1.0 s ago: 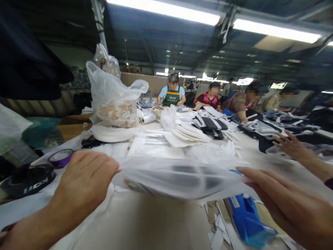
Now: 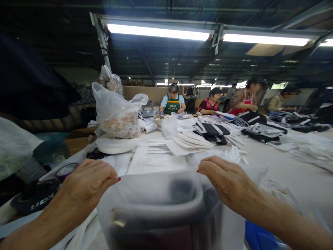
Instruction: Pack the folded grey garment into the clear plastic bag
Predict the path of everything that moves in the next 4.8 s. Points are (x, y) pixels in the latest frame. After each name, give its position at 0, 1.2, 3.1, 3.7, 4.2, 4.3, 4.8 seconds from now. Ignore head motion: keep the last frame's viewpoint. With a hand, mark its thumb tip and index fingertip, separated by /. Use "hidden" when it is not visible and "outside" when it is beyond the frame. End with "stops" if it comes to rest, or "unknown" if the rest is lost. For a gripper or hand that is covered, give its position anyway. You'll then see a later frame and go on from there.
clear plastic bag with folded grey garment: (164, 212) (164, 225) (149, 207) (153, 237) stops
left hand: (121, 175)/(112, 185) (129, 201)/(122, 201) (89, 243)/(116, 225) outside outside outside outside
right hand: (208, 170)/(200, 177) (195, 199)/(200, 191) unknown

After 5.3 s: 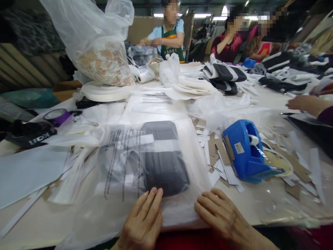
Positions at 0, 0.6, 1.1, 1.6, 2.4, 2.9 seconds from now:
right hand: (204, 213)/(196, 211) (225, 185)/(221, 186) (208, 180)/(203, 168) (218, 189)/(229, 191) (192, 207)/(179, 207) (182, 192)/(188, 201)

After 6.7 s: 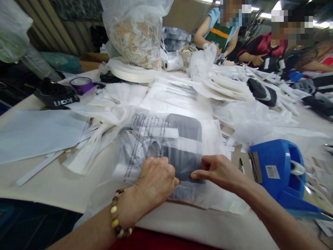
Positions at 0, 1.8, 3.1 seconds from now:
left hand: (177, 179)/(167, 181) (86, 188)/(95, 189) (110, 173)/(105, 182)

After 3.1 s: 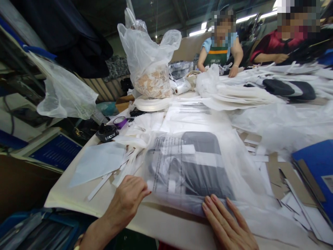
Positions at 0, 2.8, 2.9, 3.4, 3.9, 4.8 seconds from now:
clear plastic bag with folded grey garment: (187, 167) (178, 169) (172, 166) (172, 166) (178, 163) (189, 177)
left hand: (148, 187)/(144, 195) (149, 188)/(144, 186) (148, 189)/(144, 187) (146, 187)/(143, 188) (148, 186)/(145, 186) (173, 188)/(169, 185)

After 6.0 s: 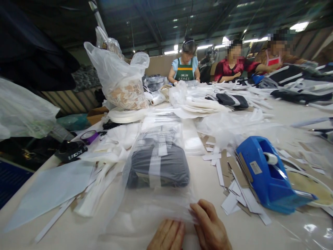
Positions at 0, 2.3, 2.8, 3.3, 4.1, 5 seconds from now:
clear plastic bag with folded grey garment: (159, 163) hidden (159, 163) (150, 164) (147, 168) (151, 165)

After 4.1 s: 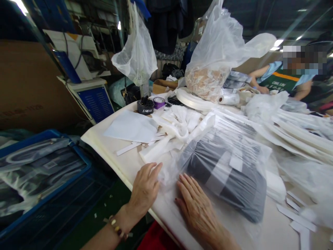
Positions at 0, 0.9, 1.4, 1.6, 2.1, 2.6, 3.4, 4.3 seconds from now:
clear plastic bag with folded grey garment: (223, 170) (225, 169) (223, 169) (227, 171) (225, 170) (229, 172) (237, 188) (230, 185)
left hand: (156, 177)/(160, 165) (163, 181)/(172, 171) (163, 193)/(174, 184) (165, 186)/(173, 186) (165, 168)/(178, 176) (162, 177)/(183, 177) (185, 186)/(181, 188) (191, 165)/(183, 173)
right hand: (181, 200)/(179, 184) (156, 202)/(158, 181) (148, 219)/(150, 201) (189, 244)/(179, 225) outside/(239, 237) outside/(252, 234) outside (293, 243)/(268, 238)

